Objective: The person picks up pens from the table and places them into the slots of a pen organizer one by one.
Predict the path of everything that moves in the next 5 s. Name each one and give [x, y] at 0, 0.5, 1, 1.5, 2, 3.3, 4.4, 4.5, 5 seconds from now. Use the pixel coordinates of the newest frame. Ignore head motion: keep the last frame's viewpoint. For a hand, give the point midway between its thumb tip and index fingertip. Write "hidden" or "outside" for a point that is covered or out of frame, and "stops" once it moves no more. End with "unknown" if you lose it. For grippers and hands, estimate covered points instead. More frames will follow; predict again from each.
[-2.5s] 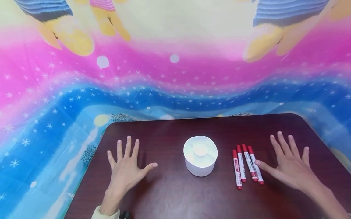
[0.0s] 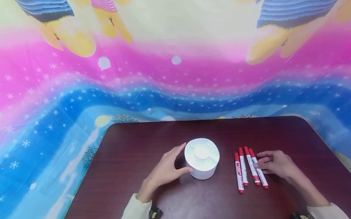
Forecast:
red-capped white marker: [259, 168] [257, 161] [239, 146] [230, 137] [225, 139] [217, 143] [208, 142] [203, 140] [189, 143]
right hand: [258, 161] [258, 154] [243, 140] [232, 134] [228, 135] [220, 135] [240, 136] [243, 138] [253, 142]

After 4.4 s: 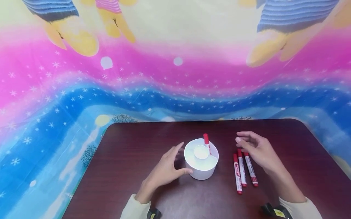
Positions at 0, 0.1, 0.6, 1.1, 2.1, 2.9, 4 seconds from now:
red-capped white marker: [207, 143] [203, 140] [189, 143] stops
red-capped white marker: [250, 167] [250, 167] [250, 167] [250, 167] [250, 167] [253, 166] [241, 154]
right hand: [239, 137] [242, 139] [252, 143] [255, 149] [251, 159] [251, 160] [240, 148]

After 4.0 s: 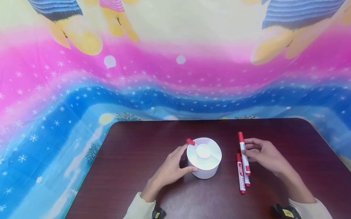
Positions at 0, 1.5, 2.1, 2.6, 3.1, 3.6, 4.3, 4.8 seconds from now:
red-capped white marker: [192, 142] [192, 142] [192, 142] [192, 142] [192, 142] [192, 142] [190, 153] [195, 162]
red-capped white marker: [244, 153] [225, 139] [224, 137] [221, 139] [218, 140] [212, 144] [200, 138] [191, 143]
right hand: [244, 148] [227, 132] [226, 131] [224, 133] [221, 134] [221, 135] [238, 139] [247, 144]

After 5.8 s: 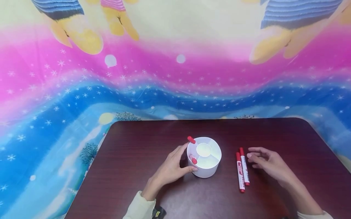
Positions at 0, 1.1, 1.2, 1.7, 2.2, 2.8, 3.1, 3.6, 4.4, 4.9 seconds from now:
red-capped white marker: [244, 166] [244, 166] [244, 166] [246, 166] [248, 162] [243, 155] [236, 150] [231, 144] [226, 137] [223, 138]
right hand: [250, 153] [245, 160] [245, 161] [247, 161] [249, 157] [244, 150] [238, 143] [234, 137] [230, 132] [227, 133]

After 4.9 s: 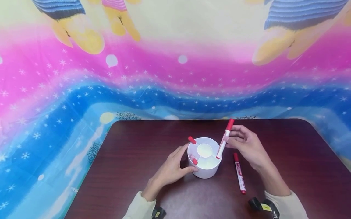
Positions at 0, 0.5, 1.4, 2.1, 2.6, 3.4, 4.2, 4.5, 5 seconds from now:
red-capped white marker: [194, 160] [194, 160] [194, 160] [194, 160] [210, 166] [214, 164] stops
red-capped white marker: [192, 141] [192, 141] [192, 141] [192, 141] [191, 156] [194, 160] stops
red-capped white marker: [225, 139] [222, 140] [218, 141] [214, 145] [198, 138] [194, 141] stops
right hand: [228, 134] [226, 134] [222, 136] [225, 134] [237, 139] [245, 158] [239, 164] [238, 166] [239, 161]

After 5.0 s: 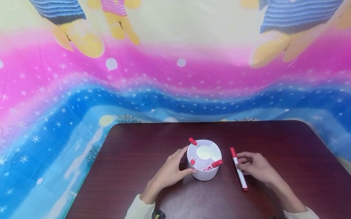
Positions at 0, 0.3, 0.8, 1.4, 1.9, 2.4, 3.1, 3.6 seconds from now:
red-capped white marker: [239, 169] [238, 161] [235, 153] [233, 142] [232, 138] [226, 138] [223, 140] [221, 141]
right hand: [238, 162] [237, 155] [234, 146] [236, 135] [235, 130] [229, 132] [226, 135] [224, 137]

